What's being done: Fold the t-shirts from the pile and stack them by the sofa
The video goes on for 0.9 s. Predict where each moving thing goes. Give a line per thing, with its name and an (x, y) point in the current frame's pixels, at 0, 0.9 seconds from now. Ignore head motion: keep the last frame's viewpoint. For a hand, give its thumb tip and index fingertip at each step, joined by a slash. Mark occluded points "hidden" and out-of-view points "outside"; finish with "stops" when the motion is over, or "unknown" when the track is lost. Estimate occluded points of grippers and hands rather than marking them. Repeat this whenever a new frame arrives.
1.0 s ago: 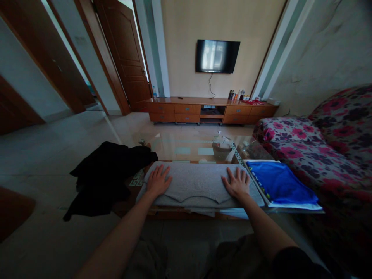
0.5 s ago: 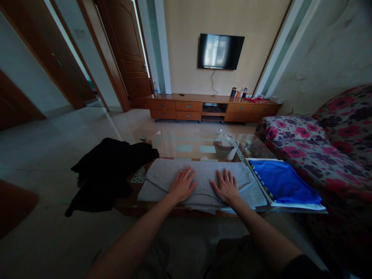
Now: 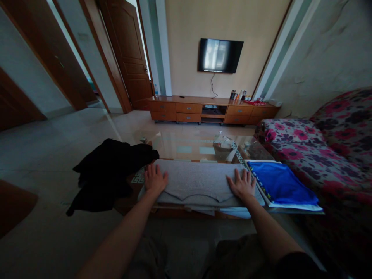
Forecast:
right hand: (228, 177)/(236, 170) (222, 173)/(225, 165)

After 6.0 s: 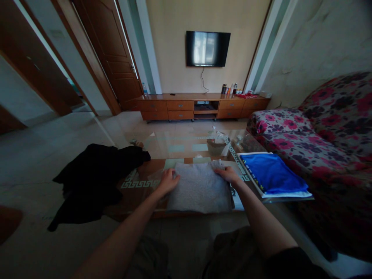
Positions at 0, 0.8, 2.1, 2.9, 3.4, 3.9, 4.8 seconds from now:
grey t-shirt: (199, 187) (201, 185) (196, 176) (195, 180) (192, 182) stops
left hand: (178, 175)/(176, 171) (173, 163)/(176, 166) (165, 196)/(171, 195) (192, 192)/(199, 187) (210, 204)/(214, 190) (211, 208)/(216, 192) (212, 210)/(215, 193)

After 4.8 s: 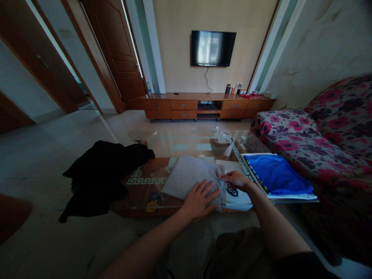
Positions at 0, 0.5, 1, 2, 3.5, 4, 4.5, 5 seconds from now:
grey t-shirt: (196, 181) (195, 181) (195, 181) (197, 185) (202, 189) (202, 189) (203, 188) (222, 177)
left hand: (216, 208)/(220, 191) (216, 208)/(220, 191) (217, 208)/(221, 191) (219, 213)/(220, 193) (194, 180)/(192, 166) (188, 188)/(183, 175) (177, 183)/(177, 174) (178, 184)/(177, 182)
right hand: (219, 175)/(225, 181) (221, 175)/(225, 178) (221, 170)/(224, 176) (210, 172)/(218, 166) (208, 175)/(215, 165) (219, 178)/(231, 176) (218, 175)/(220, 177) (227, 152)/(234, 153)

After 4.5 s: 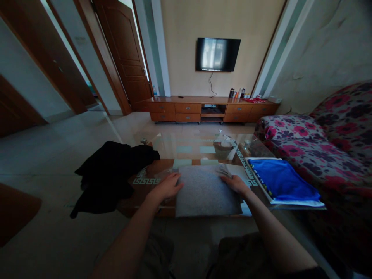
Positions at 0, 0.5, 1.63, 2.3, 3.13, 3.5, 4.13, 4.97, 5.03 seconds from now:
grey t-shirt: (208, 191) (228, 180) (287, 164) (286, 169) (283, 179) stops
black t-shirt with patterned chest band: (108, 159) (108, 159) (108, 159) (108, 159) (108, 159) (108, 159) (108, 159) (209, 172) (211, 175)
left hand: (183, 184)/(182, 176) (184, 185)/(182, 183) (184, 187)/(182, 181) (185, 186)/(183, 180) (184, 182)/(183, 177) (164, 169)/(161, 164) (136, 159)/(133, 159) (189, 178)/(190, 166) (191, 183)/(192, 166)
right hand: (222, 178)/(225, 180) (232, 156)/(239, 156) (290, 137)/(303, 138) unknown

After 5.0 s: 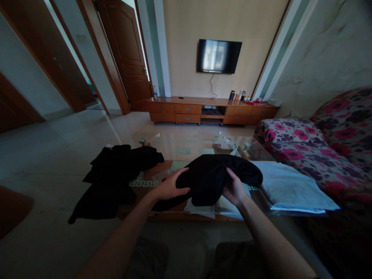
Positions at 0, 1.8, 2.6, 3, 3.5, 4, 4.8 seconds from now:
black t-shirt with patterned chest band: (210, 178) (191, 197) (187, 196) (192, 196) (202, 196) (194, 198) (191, 200)
left hand: (189, 188)/(191, 170) (183, 165)/(190, 166) (170, 166)/(180, 163) (180, 166)/(186, 165) (207, 195)/(199, 177) (182, 183)/(189, 166) (184, 174)/(189, 169)
right hand: (225, 169)/(216, 168) (206, 190)/(205, 170) (200, 208)/(198, 194) (200, 190)/(197, 193) (218, 171)/(217, 170) (204, 185)/(204, 191) (208, 195)/(200, 181)

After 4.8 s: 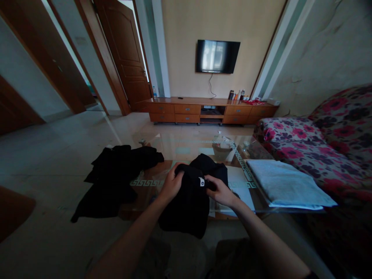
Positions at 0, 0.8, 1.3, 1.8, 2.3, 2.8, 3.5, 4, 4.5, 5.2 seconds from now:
black t-shirt with patterned chest band: (191, 198) (174, 212) (186, 262) (193, 239) (197, 228) (200, 242) (202, 233) (189, 244) (186, 232) (194, 277)
left hand: (184, 172)/(188, 167) (151, 167)/(156, 165) (125, 212)/(127, 189) (94, 155)/(109, 151) (80, 175)/(92, 166) (54, 161)/(69, 162) (55, 148)/(78, 150) (8, 136)/(35, 142) (48, 145)/(66, 139) unknown
right hand: (207, 192)/(200, 178) (228, 182)/(233, 176) (290, 187)/(288, 181) (315, 192)/(307, 184) (344, 152)/(324, 145) outside/(359, 136) (363, 143)/(349, 143) (368, 166)/(346, 155) (349, 172)/(332, 172) outside

